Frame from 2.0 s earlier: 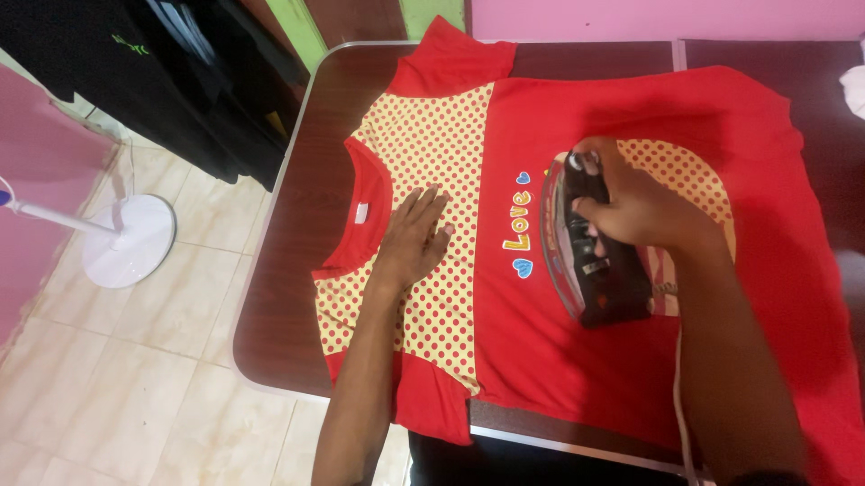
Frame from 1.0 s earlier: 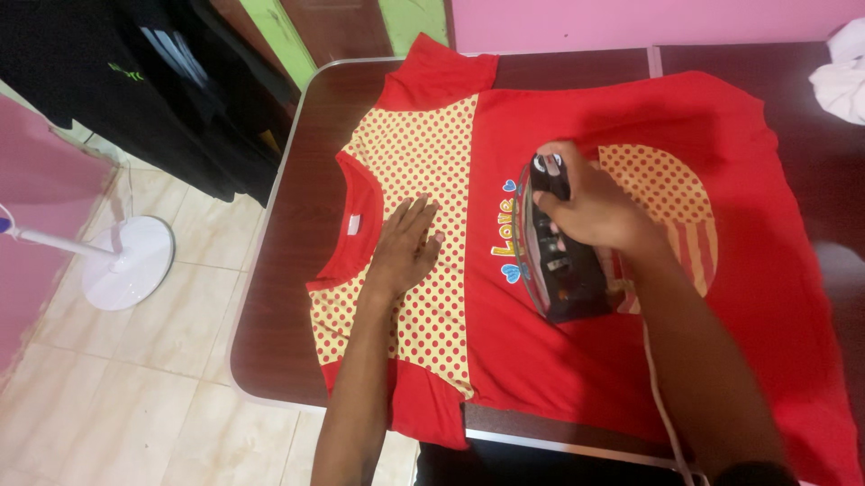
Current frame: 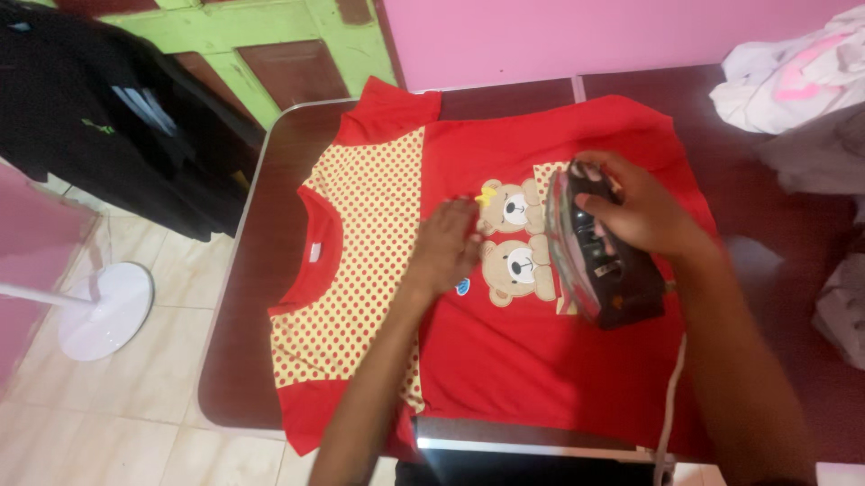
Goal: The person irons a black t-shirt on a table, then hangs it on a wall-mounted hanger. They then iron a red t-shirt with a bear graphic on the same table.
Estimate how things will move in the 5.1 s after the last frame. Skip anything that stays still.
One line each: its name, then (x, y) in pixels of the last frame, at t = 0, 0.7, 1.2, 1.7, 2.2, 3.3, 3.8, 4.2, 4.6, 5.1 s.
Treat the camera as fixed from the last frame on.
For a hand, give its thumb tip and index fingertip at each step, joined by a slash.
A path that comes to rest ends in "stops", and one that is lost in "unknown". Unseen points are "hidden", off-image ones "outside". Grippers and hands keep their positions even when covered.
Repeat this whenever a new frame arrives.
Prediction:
black clothes iron: (603, 250) (635, 256) (639, 251) (647, 255) (669, 249) (692, 256) (675, 231) (561, 249) (412, 299) (345, 326)
left hand: (474, 239)/(470, 205) (524, 247)/(521, 214) (521, 248)/(516, 215) (521, 248)/(516, 215) (521, 247)/(517, 214) (519, 248)/(514, 215) (505, 230)/(499, 200) (376, 277)/(367, 254) (308, 333)/(280, 310) (291, 344)/(268, 321)
right hand: (580, 203)/(577, 164) (609, 215)/(607, 174) (623, 208)/(625, 169) (630, 210)/(633, 171) (661, 206)/(667, 166) (691, 209)/(711, 166) (671, 174)/(673, 173) (552, 209)/(552, 163) (372, 276)/(356, 239) (292, 307)/(269, 276)

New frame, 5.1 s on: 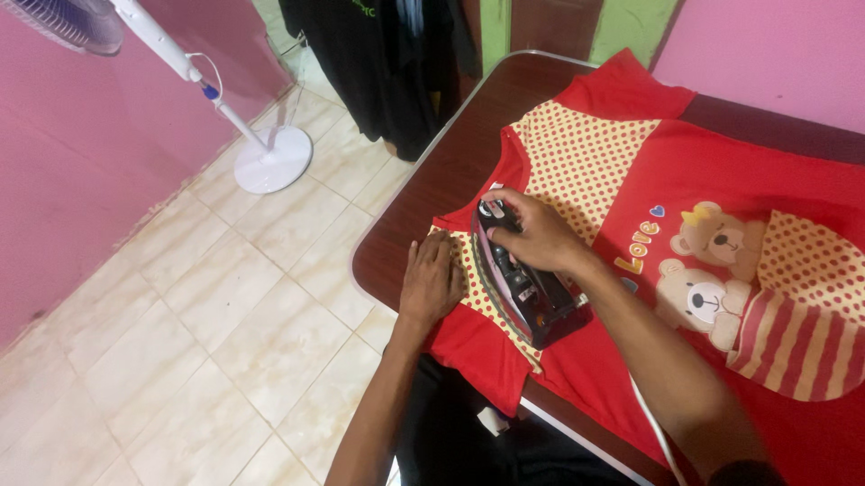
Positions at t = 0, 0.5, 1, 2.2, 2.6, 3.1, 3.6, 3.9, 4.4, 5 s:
black clothes iron: (526, 275) (519, 279) (526, 277) (564, 288) (608, 315) (625, 321) (641, 336) (687, 354) (673, 355) (681, 373)
left hand: (457, 265)/(449, 235) (467, 262)/(463, 229) (464, 257)/(461, 224) (507, 268)/(510, 236) (514, 271)/(515, 240) (535, 276)/(535, 242) (569, 288)/(573, 254) (569, 289)/(573, 255) (596, 301)/(606, 265) (610, 309)/(621, 270)
right hand: (492, 234)/(483, 198) (493, 225)/(488, 194) (497, 228)/(490, 197) (550, 232)/(552, 204) (593, 258)/(592, 227) (619, 262)/(626, 232) (631, 273)/(637, 242) (684, 293)/(691, 259) (668, 294)/(675, 260) (677, 309)/(683, 272)

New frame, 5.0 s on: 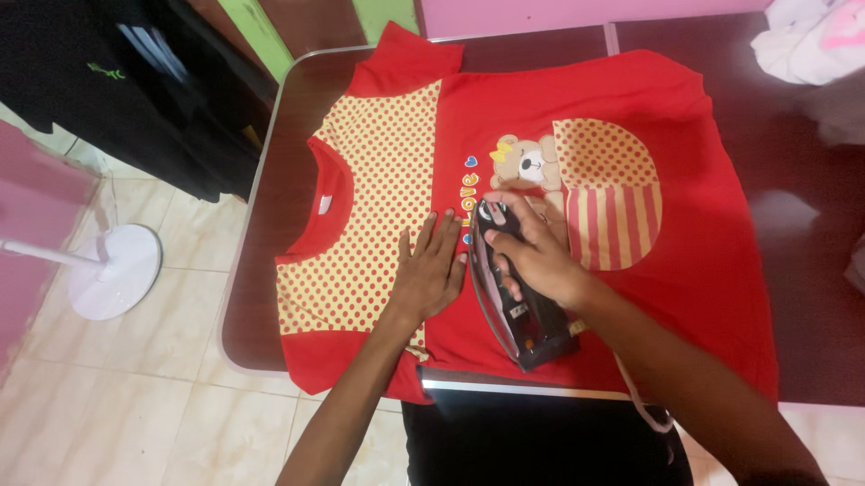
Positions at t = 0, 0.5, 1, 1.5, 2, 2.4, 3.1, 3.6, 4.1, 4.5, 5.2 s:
black clothes iron: (520, 290) (549, 309) (601, 297) (637, 315) (691, 308) (688, 319) (728, 326) (756, 307) (686, 227) (611, 173) (413, 86)
left hand: (461, 258)/(454, 219) (470, 256)/(462, 216) (525, 254)/(525, 216) (546, 254)/(548, 212) (559, 259)/(563, 219) (560, 258)/(565, 217) (561, 259)/(566, 217) (560, 262)/(561, 214) (438, 110)/(428, 83) (443, 63)/(424, 32) (370, 118)/(333, 94)
right hand: (492, 238)/(485, 202) (524, 260)/(515, 219) (591, 241)/(586, 200) (618, 264)/(610, 223) (690, 250)/(685, 212) (674, 261)/(667, 220) (729, 266)/(721, 226) (764, 245)/(760, 212) (695, 184)/(690, 146) (613, 154)/(606, 120) (372, 44)/(359, 27)

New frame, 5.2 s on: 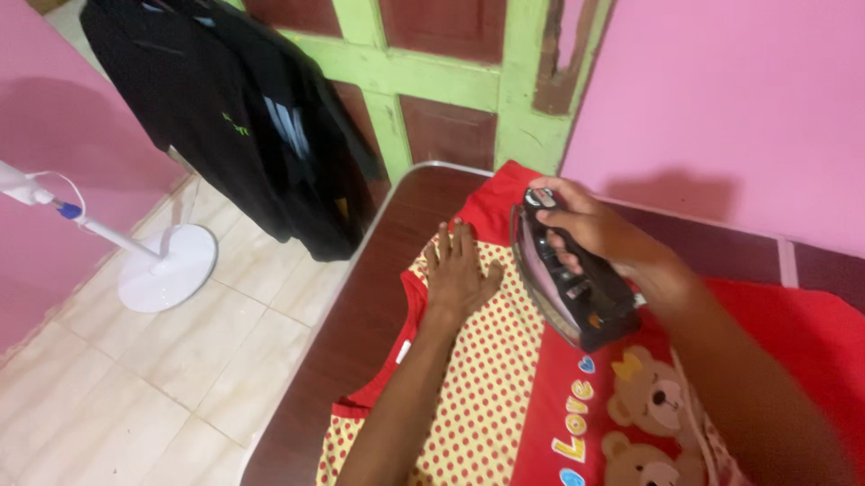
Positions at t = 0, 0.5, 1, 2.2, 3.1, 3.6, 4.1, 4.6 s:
black clothes iron: (573, 274) (535, 231) (532, 238) (547, 247) (545, 231) (543, 235) (651, 330) outside
left hand: (496, 265)/(463, 224) (481, 263)/(469, 231) (483, 265)/(467, 232) (485, 264)/(466, 231) (483, 265)/(466, 231) (483, 265)/(466, 231) (512, 275)/(495, 228) (782, 483)/(785, 411)
right hand: (542, 219)/(531, 193) (503, 178)/(497, 160) (498, 189)/(489, 174) (512, 203)/(499, 189) (510, 186)/(500, 168) (509, 190)/(502, 169) (628, 288)/(615, 243) outside

